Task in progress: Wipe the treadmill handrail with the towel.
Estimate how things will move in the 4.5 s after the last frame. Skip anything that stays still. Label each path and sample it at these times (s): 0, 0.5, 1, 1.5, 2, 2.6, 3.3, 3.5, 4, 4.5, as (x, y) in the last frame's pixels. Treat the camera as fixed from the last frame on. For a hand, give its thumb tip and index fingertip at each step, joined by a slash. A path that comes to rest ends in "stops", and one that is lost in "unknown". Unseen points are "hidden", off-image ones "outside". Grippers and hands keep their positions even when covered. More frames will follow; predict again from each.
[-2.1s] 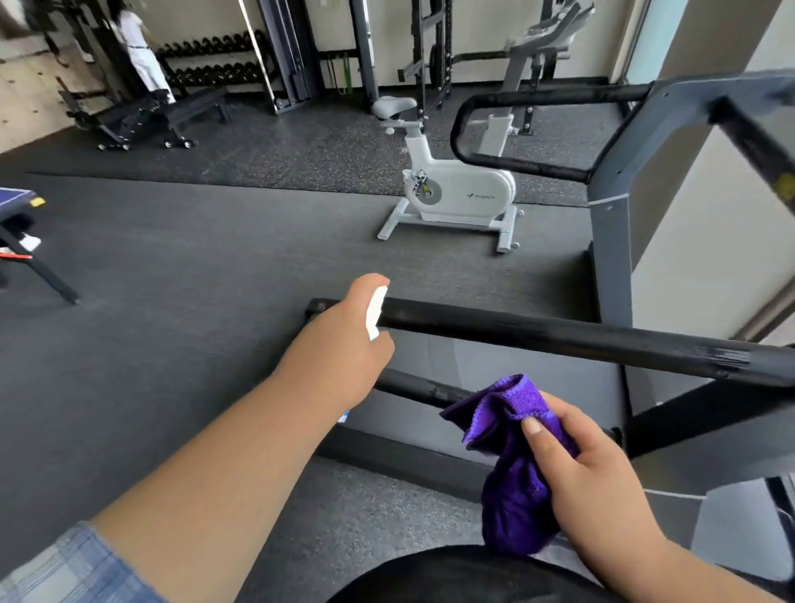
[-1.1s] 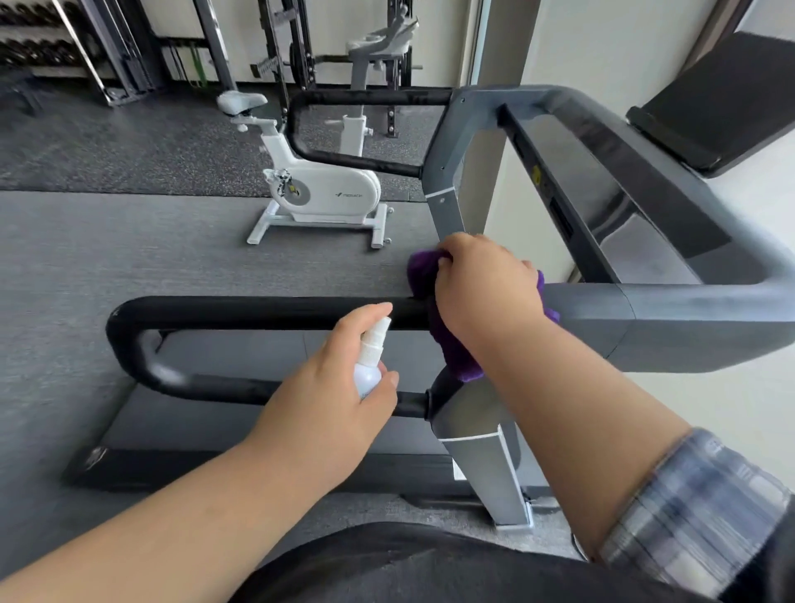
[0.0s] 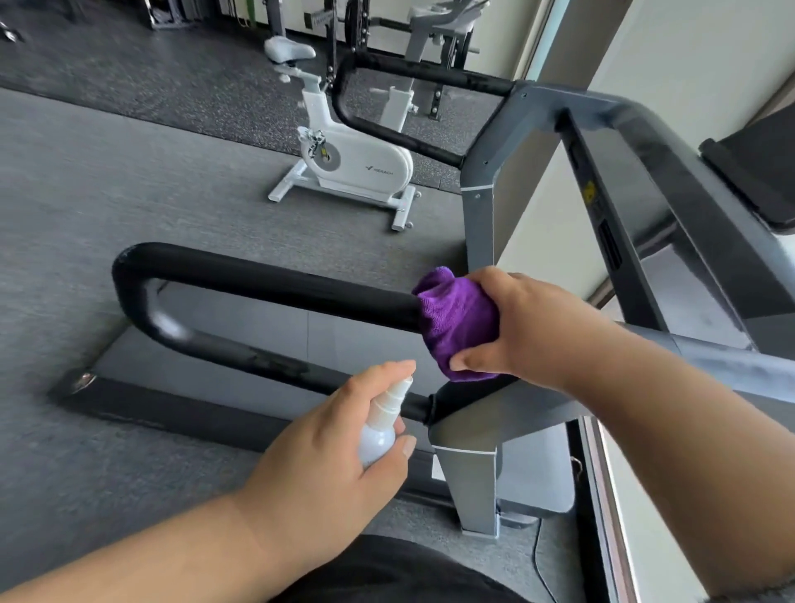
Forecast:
purple towel: (457, 321) (327, 295) (318, 292) (196, 268) (80, 297) (106, 290) (101, 329) (72, 302) (225, 271) (176, 267)
small white spray bottle: (381, 424) (359, 423) (243, 403) (140, 365) outside outside outside outside outside (32, 349)
left hand: (412, 448)/(423, 377) (391, 444)/(394, 366) (287, 423)/(271, 343) (174, 378)/(152, 299) (28, 376)/(6, 316) outside outside outside outside (70, 395)/(54, 308)
right hand: (453, 365)/(462, 290) (320, 332)/(343, 273) (311, 330)/(338, 273) (194, 299)/(221, 253) (79, 301)/(120, 285) (102, 308)/(124, 272) (91, 328)/(131, 306) (68, 303)/(101, 273) (197, 311)/(242, 245) (170, 285)/(198, 246)

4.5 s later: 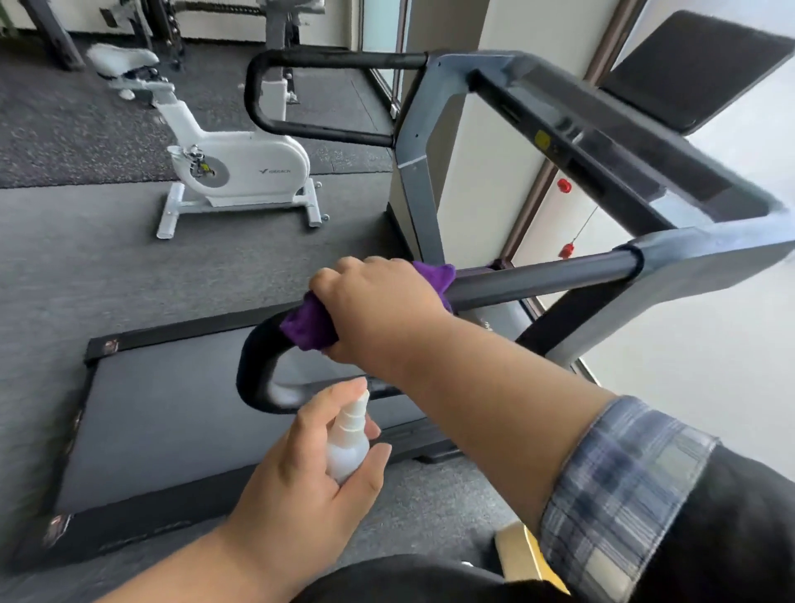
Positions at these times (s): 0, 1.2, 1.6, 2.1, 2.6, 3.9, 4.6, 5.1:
purple towel: (316, 323) (536, 274) (560, 272) (422, 300) (260, 347) (432, 423) (477, 373) (409, 385)
small white spray bottle: (348, 440) (558, 411) (582, 399) (505, 438) (326, 508) (388, 462) (470, 398) (447, 427)
left hand: (388, 465)/(370, 389) (580, 435)/(573, 358) (599, 420)/(600, 352) (526, 447)/(520, 374) (370, 515)/(344, 443) (420, 482)/(411, 423) (495, 418)/(477, 363) (466, 438)/(455, 389)
right hand: (321, 343)/(326, 294) (507, 310)/(487, 266) (563, 306)/(562, 250) (443, 332)/(429, 267) (301, 378)/(250, 304) (433, 426)/(434, 388) (483, 398)/(471, 343) (424, 399)/(407, 357)

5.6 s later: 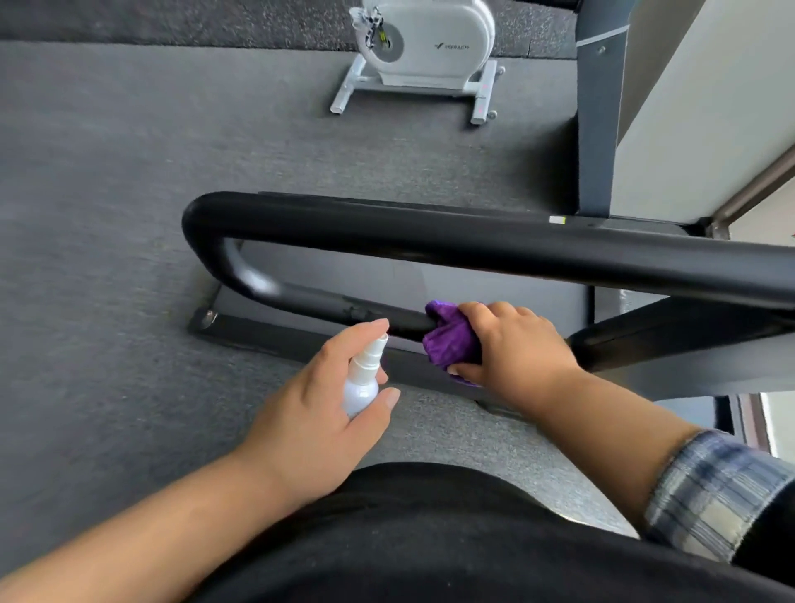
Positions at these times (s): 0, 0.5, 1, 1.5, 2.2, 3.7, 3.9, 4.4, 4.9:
purple towel: (450, 338) (336, 312) (244, 278) (201, 242) (301, 291) (487, 342) (482, 340) (402, 323) (246, 287)
small white spray bottle: (363, 379) (239, 351) (148, 345) (105, 358) (181, 372) (331, 388) (327, 373) (211, 375) (131, 393)
left hand: (393, 406)/(389, 333) (272, 377)/(264, 307) (182, 369)/(175, 298) (143, 384)/(129, 313) (215, 399)/(203, 330) (350, 423)/(373, 354) (352, 399)/(353, 341) (243, 407)/(234, 339) (159, 408)/(162, 342)
right hand: (446, 366)/(461, 307) (331, 333)/(352, 285) (236, 281)/(240, 257) (176, 248)/(203, 228) (292, 308)/(312, 255) (501, 350)/(504, 314) (481, 361)/(495, 313) (384, 337)/(401, 290) (229, 306)/(249, 269)

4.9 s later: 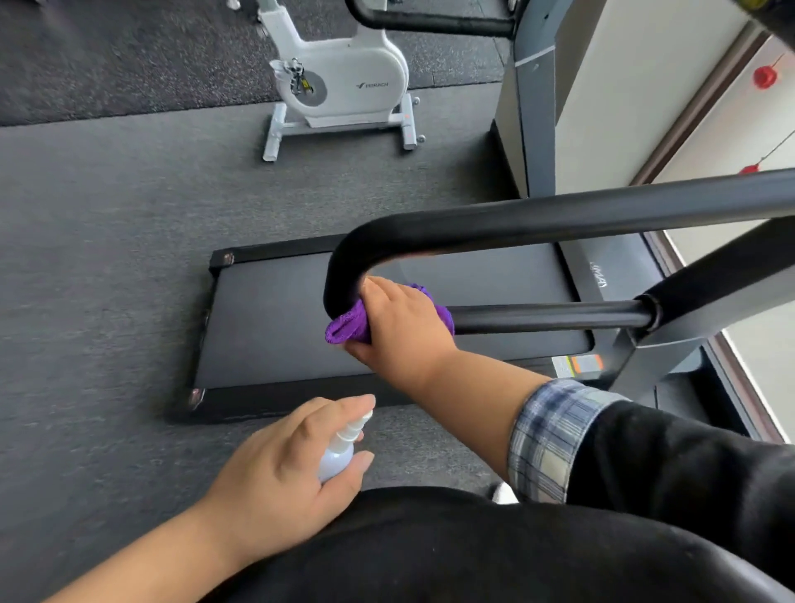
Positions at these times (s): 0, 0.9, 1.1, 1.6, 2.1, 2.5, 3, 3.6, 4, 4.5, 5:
purple towel: (356, 322) (583, 315) (572, 317) (433, 328) (345, 322) (453, 314) (592, 313) (531, 400) (564, 442) (648, 439) (689, 375)
small white spray bottle: (340, 449) (516, 381) (540, 386) (425, 408) (367, 398) (459, 386) (518, 368) (431, 329) (451, 319) (583, 312) (567, 320)
left hand: (364, 459)/(361, 383) (529, 404)/(543, 342) (551, 405)/(567, 343) (442, 422)/(443, 359) (390, 411)/(382, 344) (474, 407)/(483, 337) (535, 380)/(535, 321) (437, 341)/(429, 297) (449, 332)/(451, 302) (576, 328)/(586, 291) (577, 329)/(570, 286)
right hand: (343, 347)/(356, 303) (594, 347)/(585, 285) (576, 339)/(567, 288) (427, 343)/(418, 288) (358, 342)/(359, 302) (462, 346)/(448, 287) (599, 356)/(587, 298) (557, 430)/(511, 383) (576, 452)/(526, 404) (662, 455)/(617, 399) (695, 388)/(676, 331)

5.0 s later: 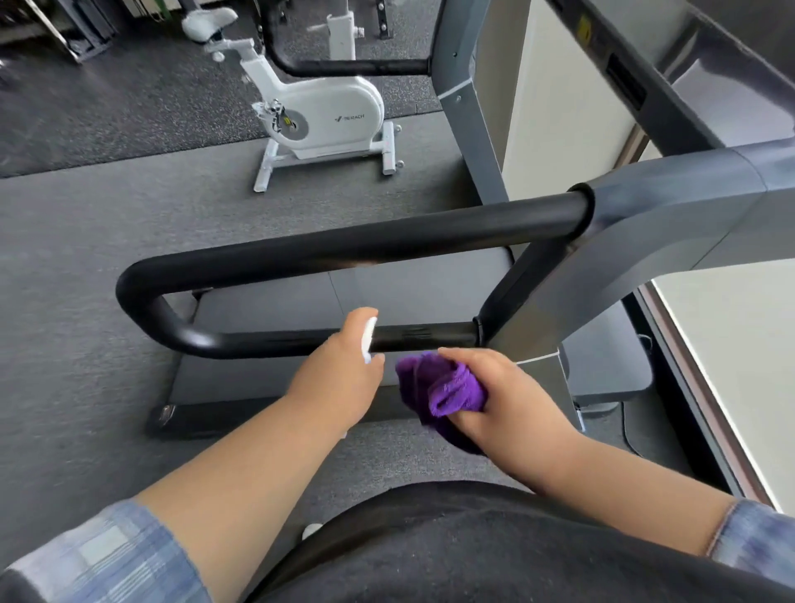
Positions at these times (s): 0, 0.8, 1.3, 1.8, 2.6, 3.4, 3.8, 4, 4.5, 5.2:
purple towel: (442, 392) (373, 339) (407, 334) (382, 338) (164, 331) (164, 316) (183, 328) (190, 348) (297, 339) (381, 335)
small white spray bottle: (368, 341) (308, 419) (349, 410) (279, 414) (132, 405) (102, 407) (100, 402) (132, 409) (226, 409) (321, 406)
left hand: (378, 349)/(370, 310) (327, 424)/(313, 376) (365, 418)/(357, 369) (298, 424)/(291, 374) (156, 415)/(155, 357) (122, 422)/(128, 366) (122, 420)/(130, 363) (151, 425)/(168, 370) (244, 428)/(264, 370) (350, 429)/(345, 361)
right hand: (447, 404)/(435, 350) (379, 355)/(363, 308) (408, 364)/(412, 312) (377, 365)/(379, 313) (137, 349)/(149, 317) (174, 300)/(164, 282) (179, 350)/(182, 316) (199, 352)/(202, 306) (320, 355)/(312, 305) (386, 346)/(381, 309)

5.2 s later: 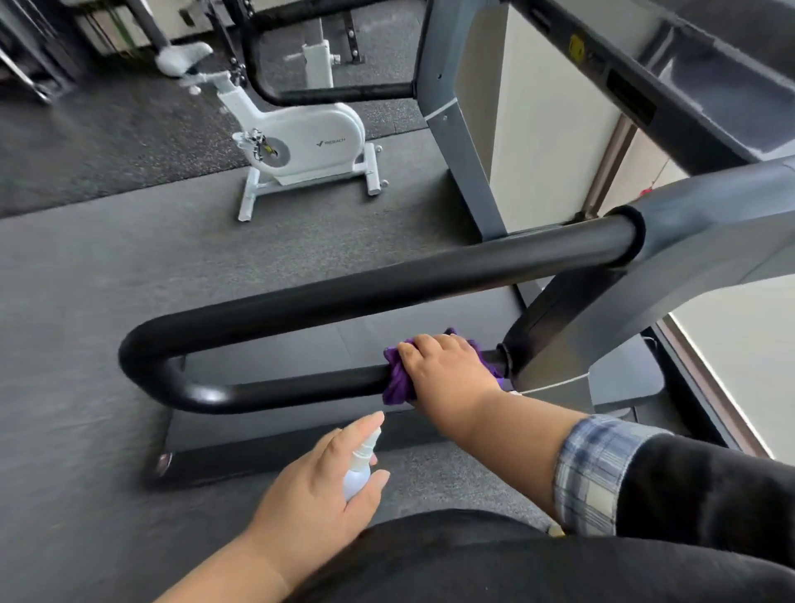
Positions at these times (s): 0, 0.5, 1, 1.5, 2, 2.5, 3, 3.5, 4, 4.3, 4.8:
purple towel: (404, 372) (435, 372) (407, 377) (222, 404) (204, 408) (292, 392) (439, 369) (333, 380) (126, 465) (46, 352) (148, 339)
small white spray bottle: (359, 466) (392, 467) (336, 483) (181, 492) (168, 493) (222, 484) (302, 468) (219, 487) (119, 496) (128, 493) (136, 487)
left hand: (392, 487)/(383, 414) (415, 482)/(413, 410) (362, 489)/(353, 426) (206, 499)/(211, 435) (193, 503)/(208, 451) (244, 500)/(260, 442) (318, 483)/(333, 419) (246, 496)/(241, 430) (153, 501)/(137, 436) (162, 502)/(147, 439) (158, 504)/(166, 444)
right hand: (411, 383)/(401, 343) (442, 390)/(442, 351) (410, 397)/(411, 357) (220, 420)/(236, 380) (194, 416)/(212, 375) (296, 410)/(297, 360) (442, 392)/(438, 342) (340, 416)/(328, 362) (112, 471)/(119, 419) (46, 375)/(33, 295) (179, 388)/(136, 319)

